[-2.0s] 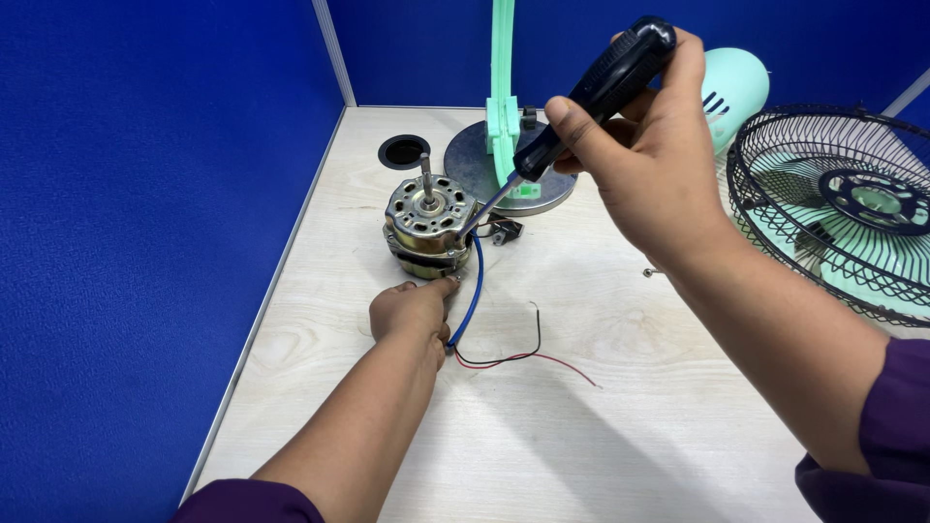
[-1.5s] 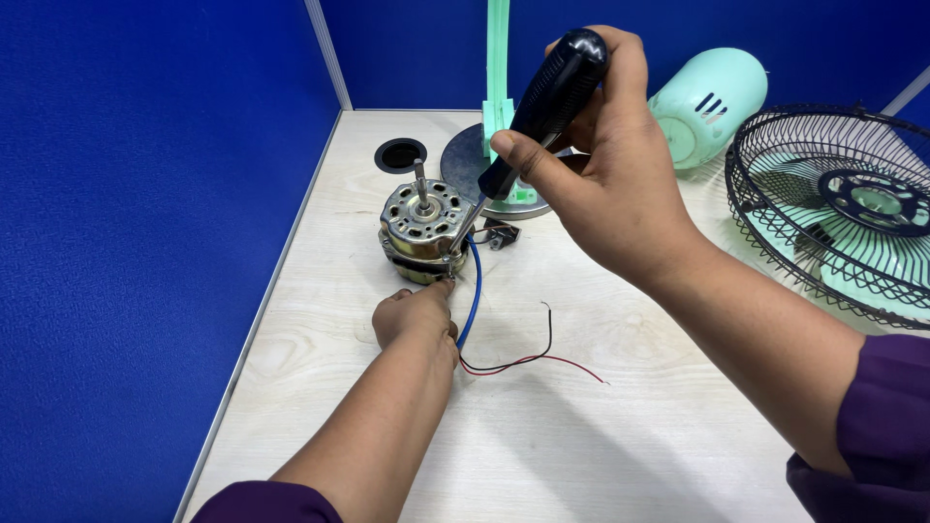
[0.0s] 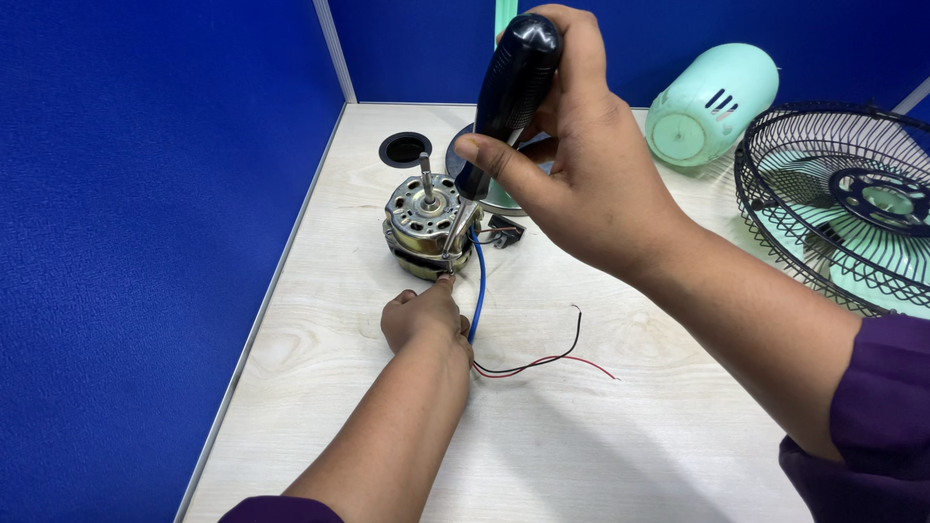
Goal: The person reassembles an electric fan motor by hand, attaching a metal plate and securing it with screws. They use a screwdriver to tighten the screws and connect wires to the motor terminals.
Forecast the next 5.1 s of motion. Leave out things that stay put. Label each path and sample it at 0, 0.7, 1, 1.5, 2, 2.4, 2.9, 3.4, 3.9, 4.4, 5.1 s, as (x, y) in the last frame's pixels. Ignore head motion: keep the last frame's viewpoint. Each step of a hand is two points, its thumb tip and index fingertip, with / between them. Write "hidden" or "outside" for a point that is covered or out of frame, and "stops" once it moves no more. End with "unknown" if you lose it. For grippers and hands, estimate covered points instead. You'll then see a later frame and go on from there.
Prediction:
black-handled screwdriver: (491, 142) (457, 134) (452, 131) (453, 131) (441, 136) (436, 143) (438, 140) (454, 128) (455, 130) stops
blue cable with red and black wires: (471, 349) (476, 342) (475, 372) (463, 289) (465, 288) (462, 288) (462, 287) (463, 284) (464, 282) (466, 284) (462, 266)
left hand: (450, 275)/(424, 295) (440, 276)/(436, 287) (420, 275)/(434, 273) (436, 270)/(443, 277) (444, 277)/(447, 276) (436, 280)/(447, 275) (428, 273)/(447, 270) (425, 266)/(436, 269) (429, 264)/(437, 276) (424, 259)/(435, 259) (459, 300)/(461, 276)
right hand: (463, 149)/(519, 37) (429, 139)/(470, 7) (429, 138)/outside (466, 112)/outside (418, 126)/(418, 8) (419, 117)/(420, 43) (422, 109)/(414, 35) (445, 87)/(426, 13) (447, 94)/(433, 16) (451, 98)/(438, 20) (444, 102)/(429, 24)

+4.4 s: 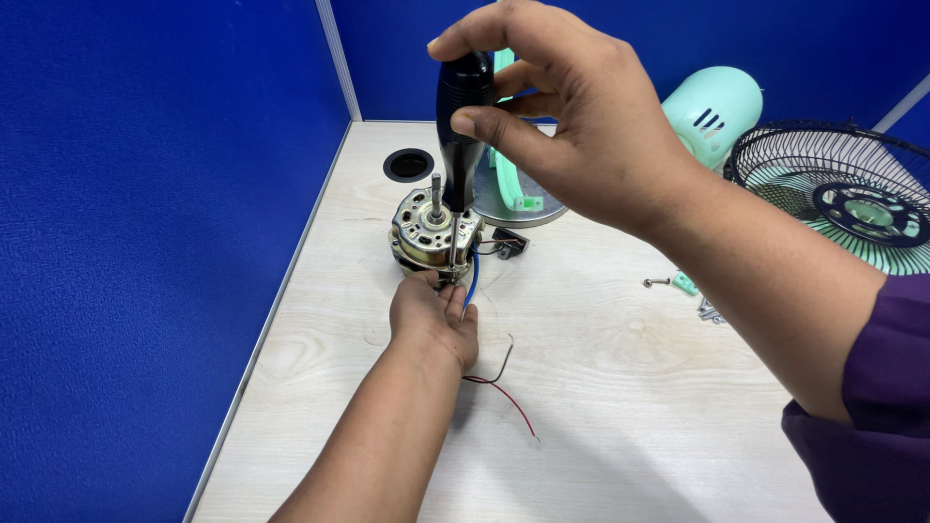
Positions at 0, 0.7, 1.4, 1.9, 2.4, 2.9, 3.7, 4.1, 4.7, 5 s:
black-handled screwdriver: (461, 154) (457, 159) (457, 158) (459, 155) (461, 154) (460, 157) (451, 157) (451, 153) (441, 146) (447, 144)
blue cable with red and black wires: (471, 298) (467, 281) (467, 280) (433, 325) (437, 328) (443, 325) (451, 325) (453, 323) stops
left hand: (430, 273)/(441, 273) (463, 313)/(466, 291) (462, 309)/(457, 311) (417, 281)/(412, 288) (440, 294)/(412, 289) (451, 291)/(423, 294) (449, 284)/(425, 294) stops
right hand: (456, 126)/(443, 58) (448, 129)/(435, 61) (449, 129)/(435, 59) (450, 124)/(441, 53) (454, 124)/(445, 51) (450, 128)/(441, 55) (436, 125)/(438, 58) (437, 109)/(443, 58) (422, 95)/(419, 61) (423, 102)/(434, 46)

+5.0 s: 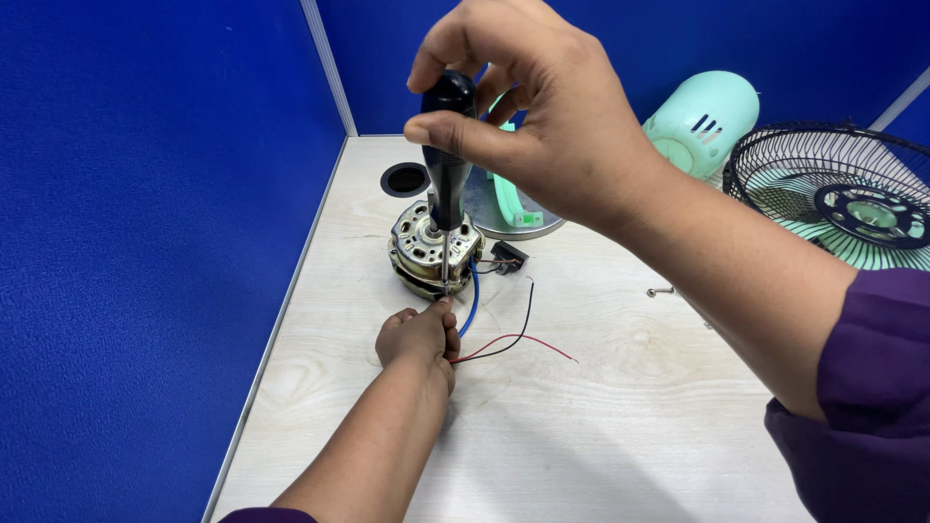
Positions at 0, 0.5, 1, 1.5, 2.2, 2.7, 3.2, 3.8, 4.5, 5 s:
right hand: (422, 131)/(432, 77) (417, 119)/(422, 92) (453, 103)/(405, 61) (432, 124)/(386, 78) (460, 107)/(421, 50) (480, 102)/(445, 56) (436, 128)/(415, 58) (455, 124)/(427, 58) (435, 118)/(429, 63) (444, 88)/(414, 65)

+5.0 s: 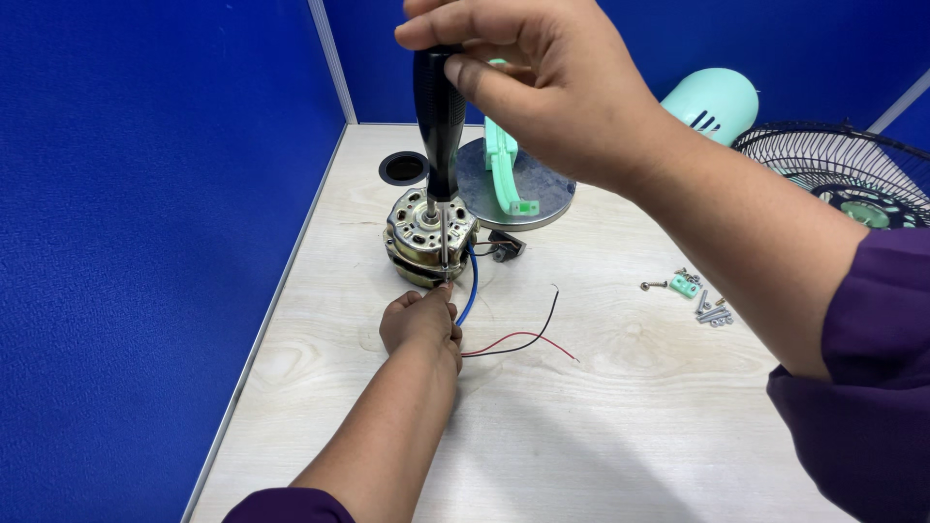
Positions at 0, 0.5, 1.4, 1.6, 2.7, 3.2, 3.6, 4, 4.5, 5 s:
blue cable with red and black wires: (458, 325) (458, 326) (462, 328) (460, 327) (460, 325) (460, 325) (460, 325) (462, 324) (460, 325) (455, 347)
right hand: (437, 68)/(407, 44) (438, 63)/(434, 48) (440, 81)/(436, 49) (433, 80)/(431, 54) (439, 91)/(432, 52) (419, 118)/(422, 69) (412, 102)/(413, 52) (422, 101)/(416, 62) (413, 106)/(424, 59) (422, 96)/(433, 47)

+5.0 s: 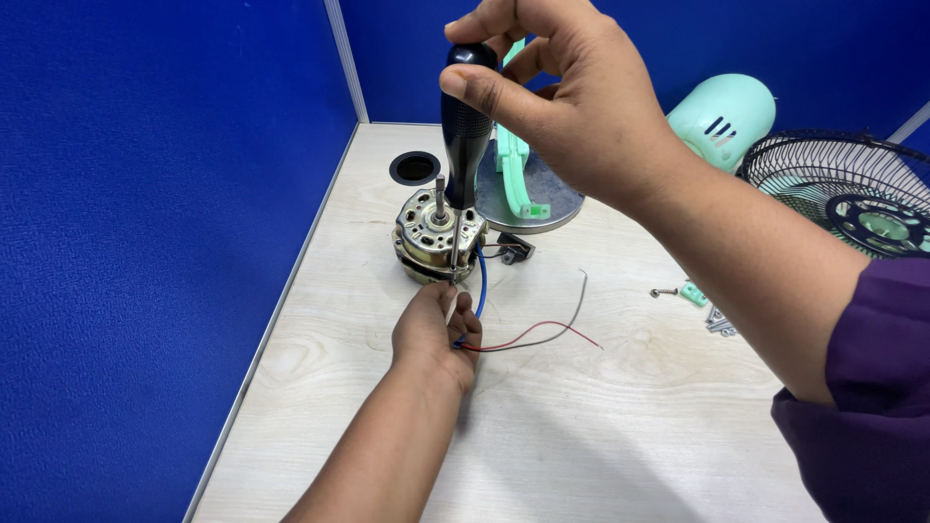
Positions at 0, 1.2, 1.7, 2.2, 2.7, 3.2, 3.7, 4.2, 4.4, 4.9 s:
black-handled screwdriver: (465, 151) (468, 149) (446, 149) (453, 146) stops
blue cable with red and black wires: (461, 343) (482, 313) (477, 314) (480, 327) (471, 343) (470, 336) (465, 336) (464, 338) (466, 340) (469, 333)
left hand: (442, 285)/(450, 287) (512, 293)/(426, 278) (515, 307)/(422, 274) (481, 294)/(410, 289) (459, 302)/(411, 309) (423, 283)/(430, 290) (402, 287)/(423, 293) (401, 283)/(422, 292) (406, 287)/(424, 294) (405, 279)/(429, 286)
right hand: (443, 89)/(455, 40) (450, 87)/(465, 42) (420, 82)/(434, 40) (429, 76)/(446, 43) (442, 70)/(466, 59) (439, 70)/(462, 58) (442, 72)/(455, 31) (439, 69)/(469, 62) stops

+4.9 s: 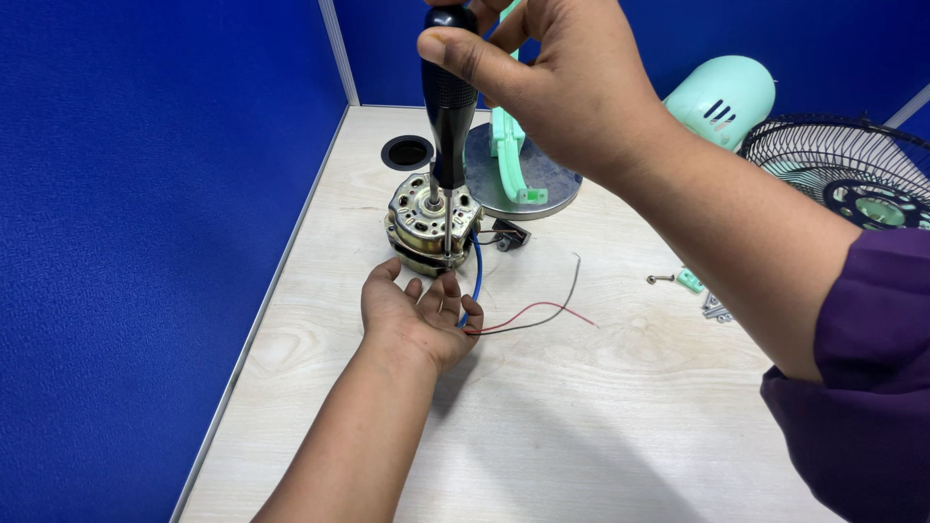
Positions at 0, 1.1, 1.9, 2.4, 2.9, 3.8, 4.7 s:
blue cable with red and black wires: (462, 324) (479, 270) (478, 300) (478, 299) (479, 257) (475, 295) (475, 296)
left hand: (396, 269)/(422, 276) (479, 276)/(414, 259) (519, 297)/(424, 265) (504, 290)/(414, 266) (520, 288)/(429, 262) (516, 297)/(413, 260) (517, 293)/(415, 264)
right hand: (431, 50)/(456, 41) (424, 51)/(449, 37) (427, 54)/(451, 43) (428, 51)/(456, 44) (425, 51)/(453, 43) (417, 55)/(435, 19) (410, 51)/(429, 23)

